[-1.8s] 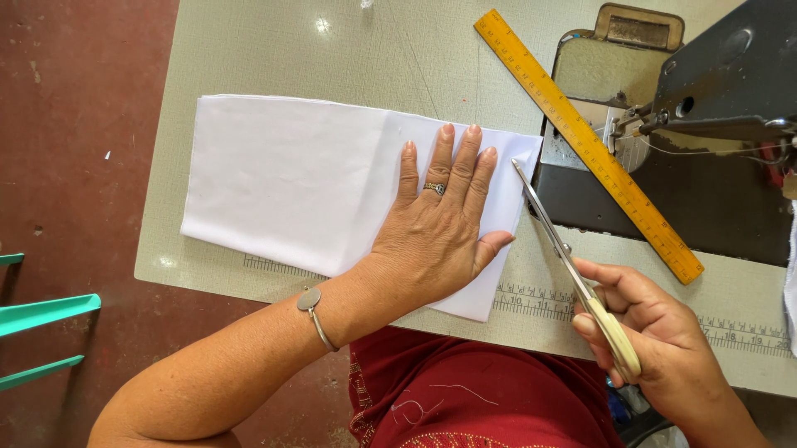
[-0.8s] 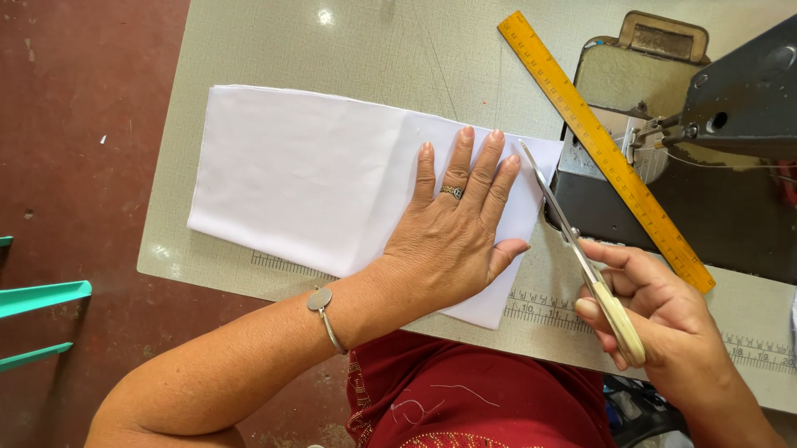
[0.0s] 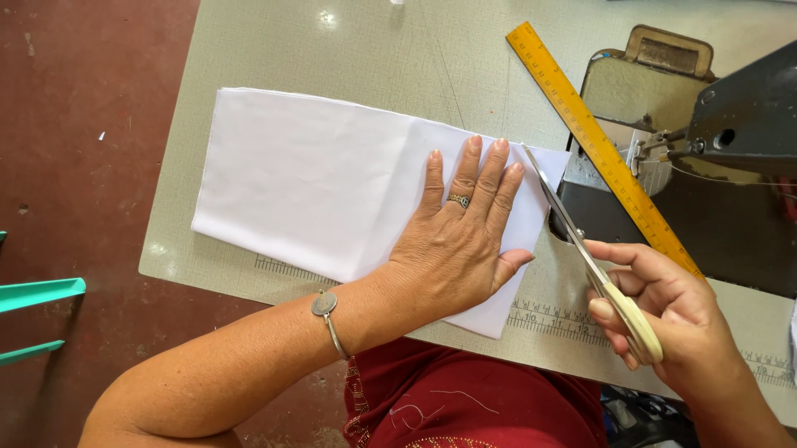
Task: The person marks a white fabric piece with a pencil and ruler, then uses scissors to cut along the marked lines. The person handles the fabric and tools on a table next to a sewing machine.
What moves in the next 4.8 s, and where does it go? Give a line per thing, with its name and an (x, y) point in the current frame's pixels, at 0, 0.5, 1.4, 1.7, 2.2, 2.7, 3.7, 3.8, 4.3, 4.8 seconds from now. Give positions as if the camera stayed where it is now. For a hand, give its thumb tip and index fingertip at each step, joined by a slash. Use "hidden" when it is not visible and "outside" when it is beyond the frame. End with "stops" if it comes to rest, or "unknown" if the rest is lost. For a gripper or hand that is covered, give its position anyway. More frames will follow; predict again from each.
cream-handled scissors: (590, 261) (590, 252) (592, 250) (588, 246) (629, 271) (613, 321) (614, 341) (613, 342) (602, 308) (596, 306)
right hand: (596, 309)/(584, 254) (595, 304)/(583, 241) (596, 298)/(583, 242) (596, 297)/(581, 234) (623, 327)/(620, 263) (623, 368)/(601, 308) (642, 394)/(605, 331) (644, 392)/(604, 331) (607, 350)/(587, 294) (602, 356)/(588, 294)

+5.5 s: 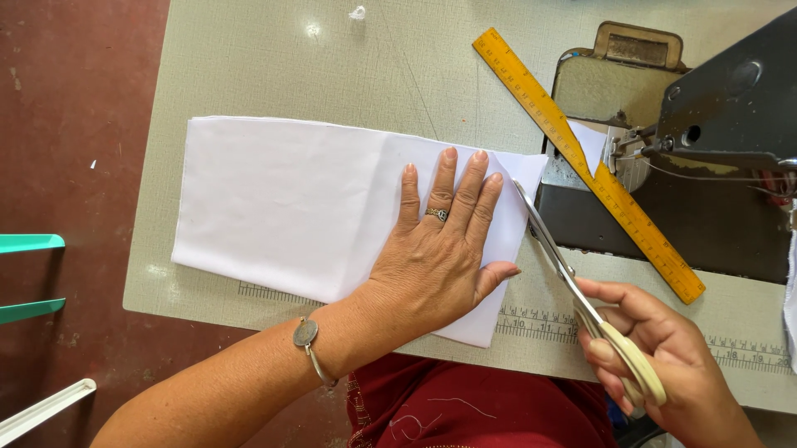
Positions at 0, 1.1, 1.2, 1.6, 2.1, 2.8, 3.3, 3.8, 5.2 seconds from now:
cream-handled scissors: (582, 300) (581, 288) (578, 287) (584, 290) (578, 282) (577, 280) (585, 276) (592, 287) outside
folded white fabric piece: (352, 224) (352, 224) (352, 223) (352, 223) (355, 223) (353, 222) (353, 222) (352, 221) (461, 220)
left hand: (517, 271)/(498, 176) (520, 272)/(499, 176) (519, 272)/(498, 176) (519, 273)/(500, 178) (518, 271)/(499, 178) (519, 272)/(498, 177) (518, 269)/(497, 177) (485, 194)/(482, 146) (473, 190)/(473, 144)
right hand: (593, 348)/(574, 289) (590, 338)/(576, 279) (589, 337)/(574, 280) (598, 335)/(572, 278) (582, 321)/(560, 268) (580, 327)/(566, 270) (603, 310)/(575, 266) (593, 324)/(573, 277) outside

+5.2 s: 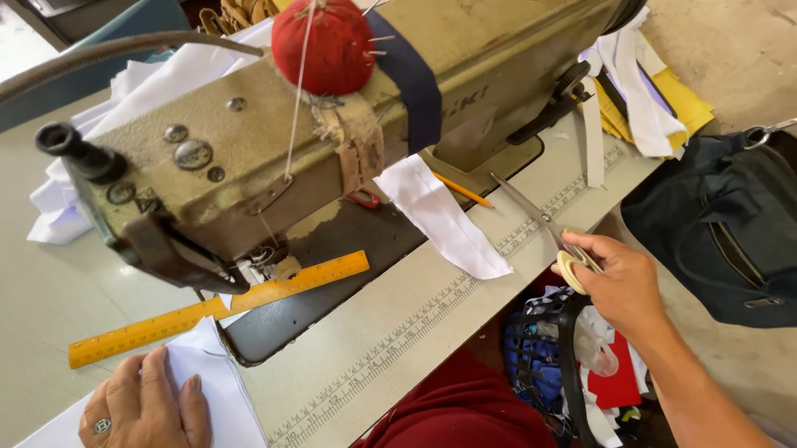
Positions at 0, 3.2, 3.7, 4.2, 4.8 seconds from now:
cream-handled scissors: (554, 233) (478, 194) stops
folded white fabric piece: (199, 404) outside outside outside outside
left hand: (188, 378)/(158, 350) (194, 375)/(165, 349) (193, 376)/(162, 351) (312, 432)/(278, 364) outside

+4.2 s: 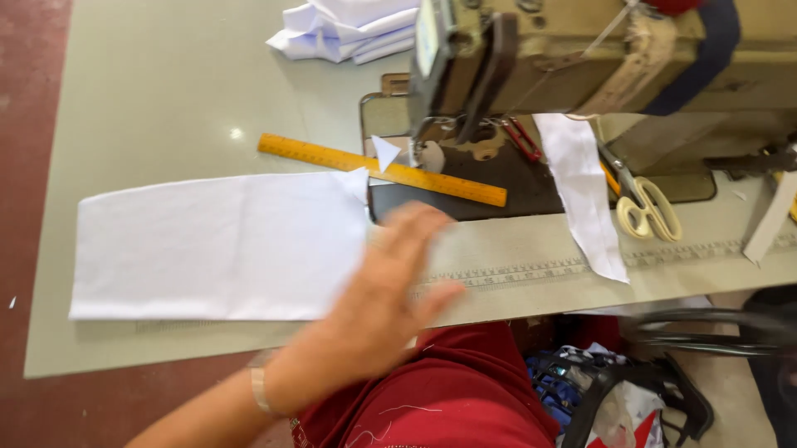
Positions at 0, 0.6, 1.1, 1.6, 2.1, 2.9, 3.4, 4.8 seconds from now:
black-handled scissors: hidden (474, 307) (468, 273) (465, 279) (462, 277) (459, 263) (455, 267) (428, 257)
left hand: (450, 286)/(446, 222) (449, 320)/(475, 322) (346, 240)/(317, 195) (354, 256)/(313, 188) (303, 218)/(337, 183) (308, 188)/(321, 189) (326, 191)/(322, 160) (362, 250)/(319, 184)

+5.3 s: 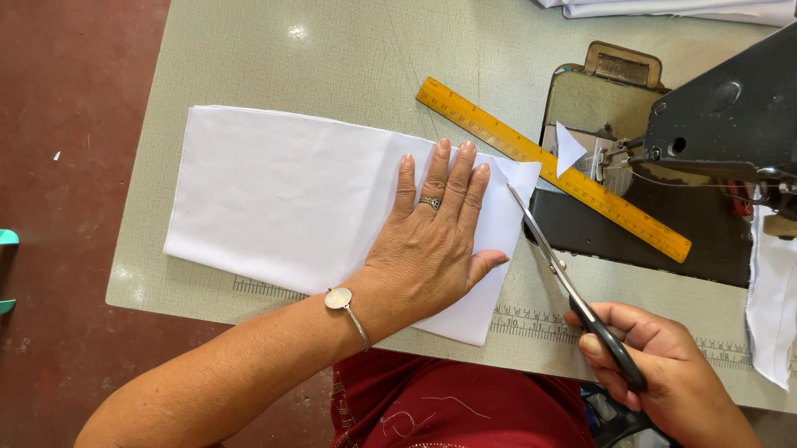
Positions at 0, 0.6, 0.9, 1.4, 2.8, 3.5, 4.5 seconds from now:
black-handled scissors: (569, 286) (562, 267) (561, 269) (565, 271) (591, 304) (585, 319) (583, 315)
left hand: (504, 259)/(486, 168) (505, 260)/(486, 166) (505, 260)/(486, 166) (506, 260)/(487, 167) (473, 166)/(492, 167) (500, 179)/(510, 184) (477, 188)/(482, 191)
right hand: (583, 343)/(563, 322) (570, 317)/(551, 299) (565, 321)/(550, 301) (575, 320)/(554, 302) (608, 364)/(584, 341) (604, 373)/(575, 361) (603, 368)/(573, 359)

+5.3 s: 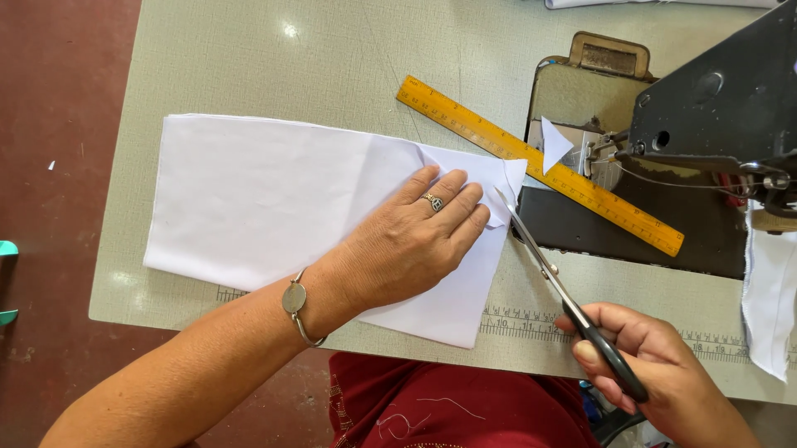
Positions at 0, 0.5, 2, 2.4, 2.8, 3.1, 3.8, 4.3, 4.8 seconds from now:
black-handled scissors: (563, 292) (564, 291) (557, 269) (557, 265) (550, 250) (550, 250) (642, 350) (730, 434) outside
triangular white fabric scrap: (554, 144) (554, 144) (554, 144) (554, 144) (554, 144) (554, 144) (554, 144) (553, 144) (596, 234)
white fabric corner offcut: hidden hidden hidden hidden (497, 171) (497, 171) (513, 177) (538, 140) (576, 221)
left hand: (463, 220)/(475, 210) (463, 218)/(472, 211) (464, 217)/(470, 211) (464, 216)/(463, 218) (468, 217)/(465, 219) (465, 217)/(463, 219) (513, 196)/(493, 173) (548, 140)/(535, 137) (594, 211)/(583, 222)
right hand: (581, 346)/(554, 329) (576, 348)/(555, 324) (567, 323)/(545, 304) (571, 316)/(545, 304) (562, 302)/(539, 287) (559, 303)/(540, 286) (649, 411)/(628, 378) outside outside

